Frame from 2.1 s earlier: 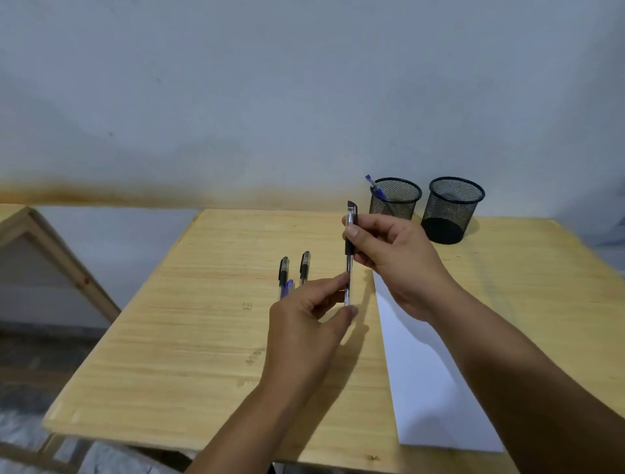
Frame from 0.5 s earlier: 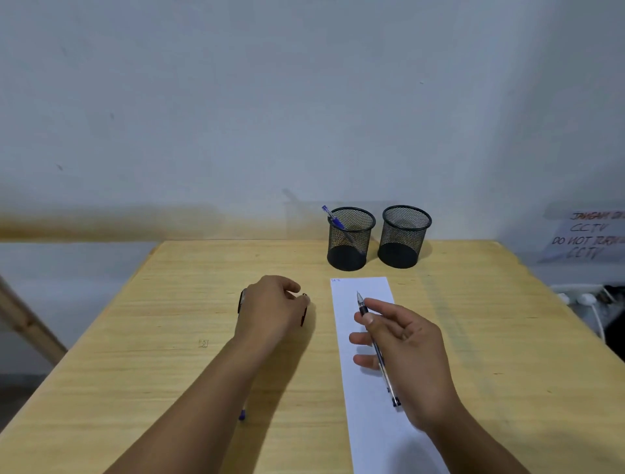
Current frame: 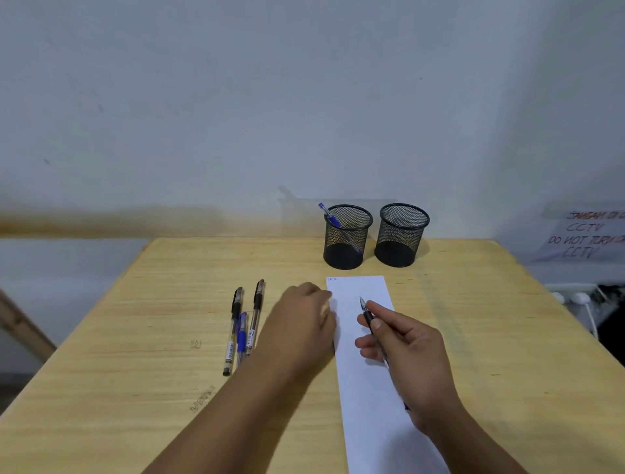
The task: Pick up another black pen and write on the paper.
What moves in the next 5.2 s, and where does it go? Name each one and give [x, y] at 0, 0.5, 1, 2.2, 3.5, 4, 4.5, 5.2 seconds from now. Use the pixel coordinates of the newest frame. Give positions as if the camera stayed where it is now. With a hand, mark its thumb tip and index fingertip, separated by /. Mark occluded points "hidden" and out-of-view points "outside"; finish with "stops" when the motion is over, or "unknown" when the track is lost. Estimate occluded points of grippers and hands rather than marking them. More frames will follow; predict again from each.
black gel pen: [382, 352] [393, 329] [390, 258] [378, 262] stops
left hand: [332, 309]/[332, 312] [350, 326]/[339, 290] [349, 324]/[338, 285] [346, 328]/[331, 276] [350, 327]/[335, 277] [349, 346]/[333, 312] stops
right hand: [375, 321]/[365, 301] [384, 316]/[373, 283] [357, 263]/[354, 258] [350, 268]/[351, 273] [350, 272]/[352, 277] stops

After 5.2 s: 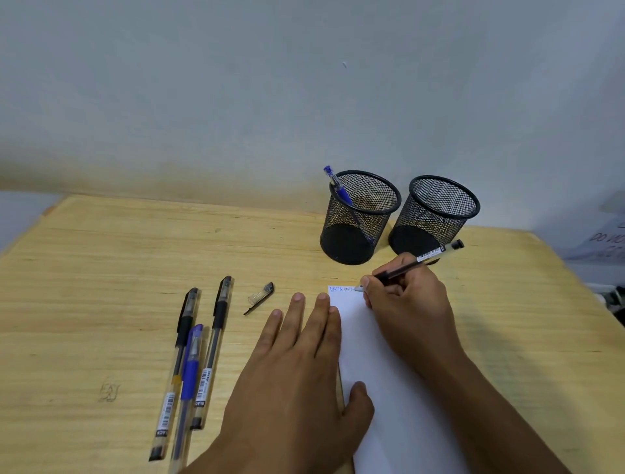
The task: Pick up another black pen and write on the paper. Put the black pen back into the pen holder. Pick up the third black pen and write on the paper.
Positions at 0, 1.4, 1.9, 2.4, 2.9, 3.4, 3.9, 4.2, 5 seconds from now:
black gel pen: [411, 266] [429, 267] [438, 268] [439, 268] [440, 271] [428, 279] [462, 231] [452, 192] [378, 203]
clear pen cap with black clip: [260, 298] hidden [340, 255] [350, 263] [351, 262] [360, 272] [392, 256] [441, 255] hidden
left hand: [354, 392]/[325, 328] [259, 276]/[267, 271] [328, 245]/[325, 239] [335, 260]/[332, 258] [335, 263]/[332, 258] [342, 271]/[344, 265] [372, 262]/[376, 265] [359, 233]/[308, 202] [384, 238]/[355, 206]
right hand: [366, 273]/[369, 278] [376, 270]/[381, 273] [383, 267]/[391, 263] [383, 266]/[393, 261] [384, 272]/[396, 261] [370, 281]/[380, 267] [410, 244]/[408, 235] [441, 223]/[428, 218] [379, 190]/[379, 186]

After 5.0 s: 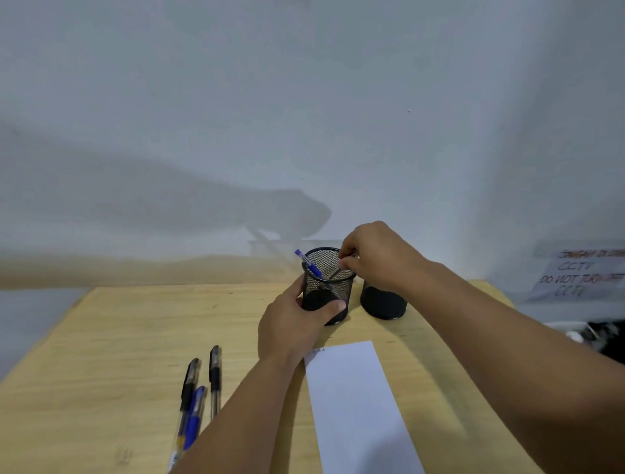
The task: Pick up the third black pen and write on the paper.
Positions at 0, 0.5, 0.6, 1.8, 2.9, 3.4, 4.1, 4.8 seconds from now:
black gel pen: [215, 393] [215, 393] [215, 393] [244, 366] [322, 446] outside [397, 473] [399, 350]
clear pen cap with black clip: [215, 359] [215, 359] [217, 355] [254, 307] [298, 398] [263, 400] [253, 369] [253, 369]
left hand: [344, 299]/[322, 275] [311, 325]/[282, 290] [290, 343]/[274, 306] [251, 447]/[252, 407] [297, 372]/[308, 374] [283, 370]/[270, 379] [336, 405]/[313, 345] [354, 435]/[314, 345]
right hand: [338, 261]/[339, 257] [333, 248]/[328, 240] [326, 259]/[316, 252] [244, 308]/[245, 313] [302, 413]/[295, 426] [338, 455]/[333, 418] [380, 413]/[370, 384] [358, 344]/[354, 335]

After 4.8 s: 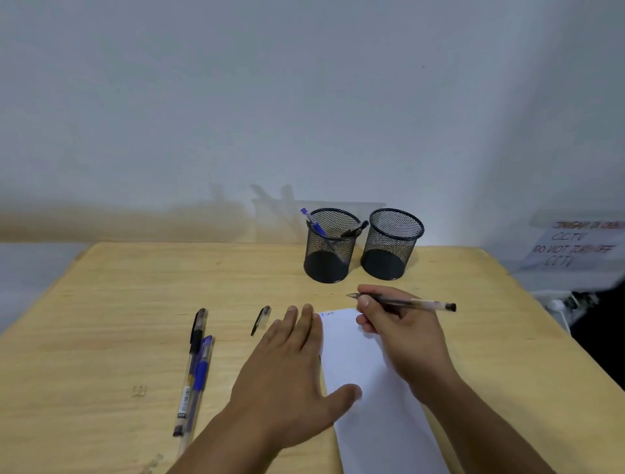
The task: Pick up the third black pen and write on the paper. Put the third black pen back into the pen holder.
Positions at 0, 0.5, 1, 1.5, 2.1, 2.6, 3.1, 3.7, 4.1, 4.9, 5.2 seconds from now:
black gel pen: [402, 302] [391, 294] [386, 288] [383, 291] [385, 291] [385, 290] [386, 290] [388, 289] [388, 289] [461, 305] [469, 334]
left hand: [356, 376]/[319, 299] [357, 374]/[318, 295] [357, 375]/[317, 294] [358, 375]/[318, 293] [359, 374]/[317, 293] [359, 375]/[319, 292] [358, 374]/[318, 293] [358, 375]/[318, 294] [358, 377]/[319, 295] [309, 326]/[300, 281] [270, 311]/[281, 305]
right hand: [362, 297]/[360, 289] [351, 298]/[354, 293] [347, 296]/[353, 302] [345, 301]/[352, 305] [345, 300]/[351, 305] [345, 300]/[352, 305] [347, 299]/[356, 302] [348, 297]/[356, 301] [350, 297]/[358, 300] [411, 299]/[411, 304] [415, 332]/[415, 334]

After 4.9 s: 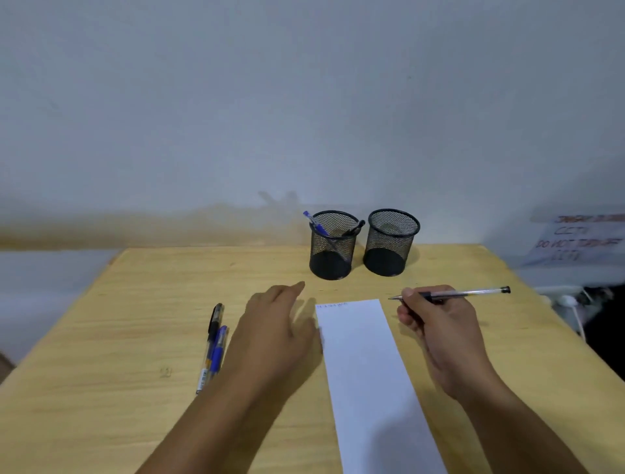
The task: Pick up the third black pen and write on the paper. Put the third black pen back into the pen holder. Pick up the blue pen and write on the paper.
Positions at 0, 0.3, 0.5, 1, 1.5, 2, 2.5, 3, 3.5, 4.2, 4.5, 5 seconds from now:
black gel pen: [450, 294] [454, 318] [458, 328] [439, 330] [421, 336] [415, 341] [435, 280] [397, 214] [347, 223] stops
blue gel pen: [215, 367] [215, 367] [215, 367] [215, 367] [215, 367] [215, 367] [215, 367] [215, 367] [215, 367] [215, 367] [215, 367] [218, 380]
clear pen cap with black clip: hidden hidden hidden [323, 314] [331, 321] [346, 327] [377, 294] hidden hidden hidden [362, 214] [362, 214]
clear pen cap with blue clip: [222, 337] [222, 337] [222, 337] [222, 337] [222, 337] [222, 337] [222, 337] [222, 337] [222, 337] [222, 337] [222, 337] [233, 331]
left hand: [311, 316]/[303, 276] [277, 304]/[287, 299] [273, 305]/[286, 303] [307, 313]/[305, 301] [319, 322]/[316, 311] [336, 329]/[339, 321] [339, 303]/[343, 300] [341, 262]/[295, 241] [338, 258]/[322, 247] [284, 331]/[282, 308] [222, 403]/[225, 378] [203, 444]/[215, 432]
right hand: [404, 290]/[405, 294] [407, 318]/[407, 320] [408, 333]/[413, 333] [389, 329]/[389, 319] [370, 340]/[377, 329] [368, 344]/[375, 333] [407, 283]/[402, 275] [417, 215]/[408, 217] [352, 205]/[351, 209] [328, 233]/[319, 226] [252, 305]/[243, 298] [238, 327]/[226, 325]

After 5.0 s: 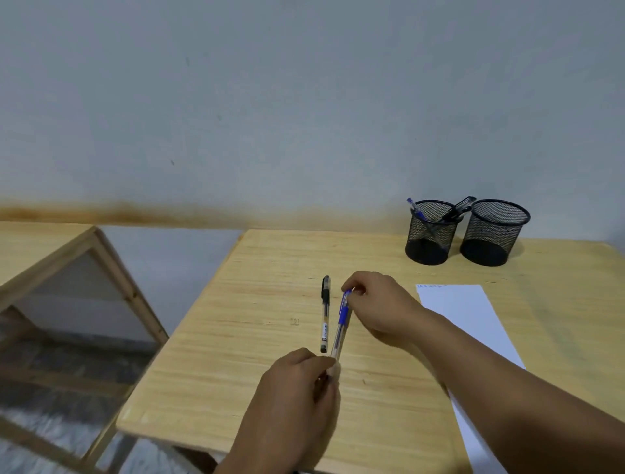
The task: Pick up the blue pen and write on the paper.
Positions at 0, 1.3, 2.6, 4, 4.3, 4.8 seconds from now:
blue gel pen: [341, 332] [458, 321] [490, 355] [505, 272] stops
clear pen cap with blue clip: [347, 298] [453, 294] [382, 275] [374, 274] stops
left hand: [340, 373]/[346, 368] [457, 295]/[469, 299] [379, 270]/[379, 287] [462, 327]/[432, 271] stops
right hand: [352, 294]/[341, 292] [467, 310]/[461, 322] [488, 318]/[477, 303] [464, 275]/[470, 282] stops

